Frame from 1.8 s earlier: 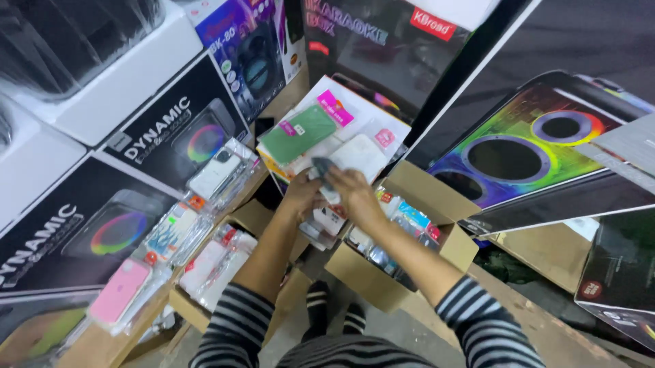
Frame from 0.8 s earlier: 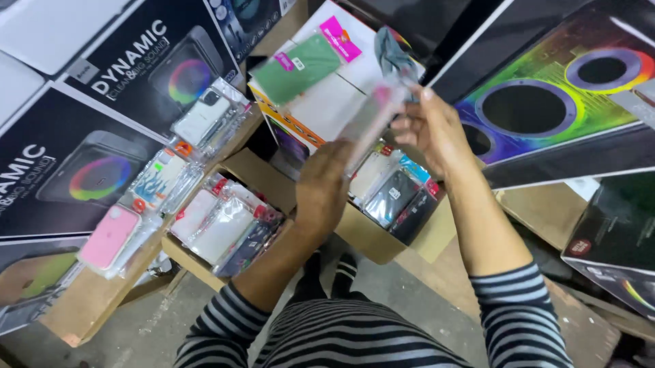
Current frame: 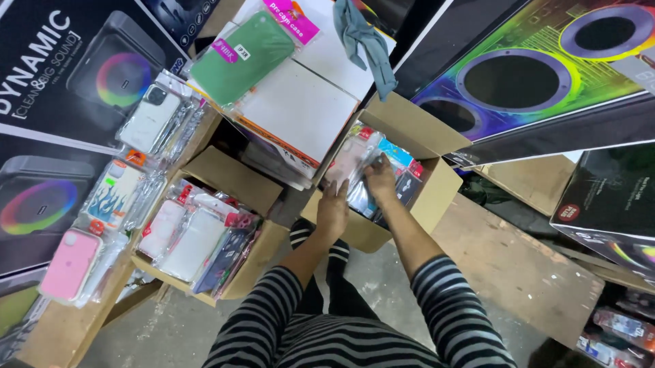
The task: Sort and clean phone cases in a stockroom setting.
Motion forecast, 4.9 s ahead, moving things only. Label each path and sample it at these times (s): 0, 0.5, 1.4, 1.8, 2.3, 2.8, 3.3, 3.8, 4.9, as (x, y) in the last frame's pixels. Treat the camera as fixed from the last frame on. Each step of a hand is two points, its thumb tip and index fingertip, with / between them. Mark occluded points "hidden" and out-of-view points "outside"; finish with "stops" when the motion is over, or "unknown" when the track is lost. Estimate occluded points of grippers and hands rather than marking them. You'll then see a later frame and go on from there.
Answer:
gray-blue cleaning cloth: (361, 43) (361, 43) outside (335, 44) (349, 41) (393, 88) (348, 66) (332, 57) (355, 54)
green phone case with magenta tag: (246, 55) (246, 55) (326, 68) (328, 96) (335, 95) (342, 94) (327, 113) (328, 116) (396, 179)
left hand: (345, 206)/(346, 180) (345, 175)/(356, 160) (325, 114)/(291, 45) (343, 132)/(302, 74) (344, 131)/(322, 85) (339, 128)/(325, 97) (290, 89)/(298, 91) (307, 125)/(307, 107) (376, 182)/(366, 165)
right hand: (366, 167)/(383, 154) (400, 121)/(396, 102) (393, 53)/(388, 19) (353, 75)/(341, 60) (370, 69)/(354, 55) (403, 105)/(393, 94) (368, 97)/(357, 80) (354, 81)/(338, 75) (412, 173)/(410, 168)

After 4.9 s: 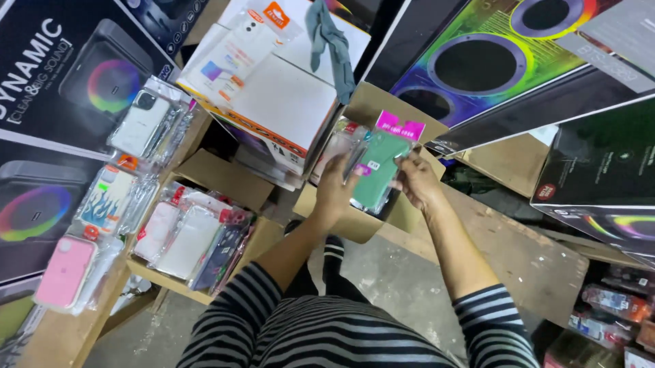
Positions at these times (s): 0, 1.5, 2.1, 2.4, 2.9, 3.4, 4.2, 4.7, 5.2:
gray-blue cleaning cloth: (330, 46) (308, 16) (245, 67) (299, 16) (312, 47) (345, 47) (299, 29) (233, 52) (295, 23)
green phone case with magenta tag: (380, 166) (364, 165) stops
white phone case with orange tag: (241, 53) (288, 79) (298, 67) (291, 75) (290, 74) (298, 74) (267, 66) (272, 82) (274, 77)
left hand: (360, 171)/(350, 155) (291, 113)/(250, 56) (293, 112)/(247, 59) (293, 111)/(272, 79) (290, 110)/(275, 83) (294, 109)/(280, 87) (237, 84)/(224, 74) (239, 98)/(238, 81) (238, 98)/(236, 81)
right hand: (395, 160)/(392, 155) (326, 50)/(314, 33) (272, 91)/(254, 78) (316, 40)/(302, 24) (331, 73)/(316, 56) (359, 69)/(346, 57) (320, 54)/(306, 41) (259, 68)/(237, 60) (313, 40)/(297, 29)

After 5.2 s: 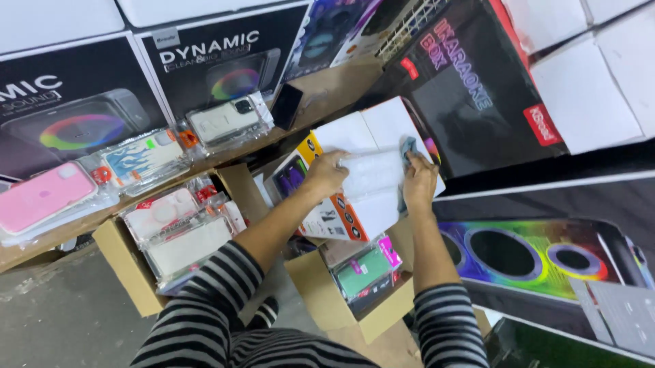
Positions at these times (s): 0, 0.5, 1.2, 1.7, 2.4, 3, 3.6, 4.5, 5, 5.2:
gray-blue cleaning cloth: (408, 148) (429, 169) stops
white phone case with orange tag: (372, 172) (410, 158) (394, 293) (389, 289) (379, 291) stops
stack of packaged clear phone cases: (225, 120) (225, 120) (225, 120) (225, 120) (225, 120) (225, 120) (225, 120) (214, 99) (221, 99) (234, 92)
left hand: (344, 169)/(348, 155) (371, 199)/(382, 178) (368, 302)/(374, 287) (360, 306)/(369, 292) (288, 270)/(289, 252) (186, 222)/(190, 208) (185, 150)/(191, 137) (187, 122)/(190, 98) (191, 116)/(170, 87) (193, 93)/(167, 74)
right hand: (411, 167)/(406, 152) (456, 184)/(443, 174) (401, 308)/(402, 303) (367, 309)/(378, 296) (344, 286)/(344, 272) (267, 243)/(268, 230) (247, 151)/(249, 147) (214, 105)/(224, 118) (216, 95)/(239, 113) (230, 95)/(244, 104)

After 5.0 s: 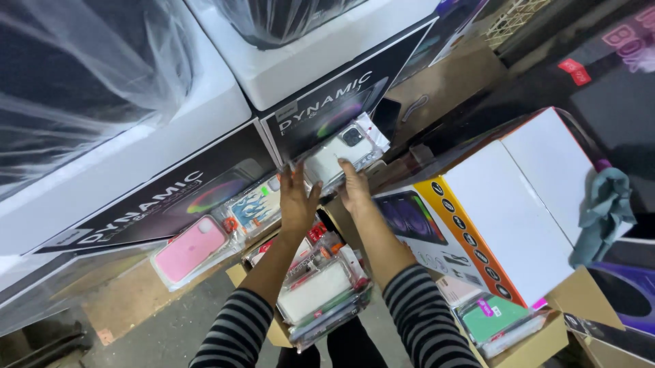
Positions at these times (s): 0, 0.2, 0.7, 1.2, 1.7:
stack of packaged clear phone cases: (341, 155) (365, 161) (563, 180) (533, 178) (534, 181)
left hand: (321, 185)/(301, 162) (335, 179)/(304, 158) (533, 206)/(500, 165) (508, 199)/(493, 163) (517, 223)/(511, 190)
right hand: (337, 154)/(352, 159) (365, 168)/(371, 165) (597, 199)/(569, 191) (551, 226)/(546, 214) (542, 242)/(544, 227)

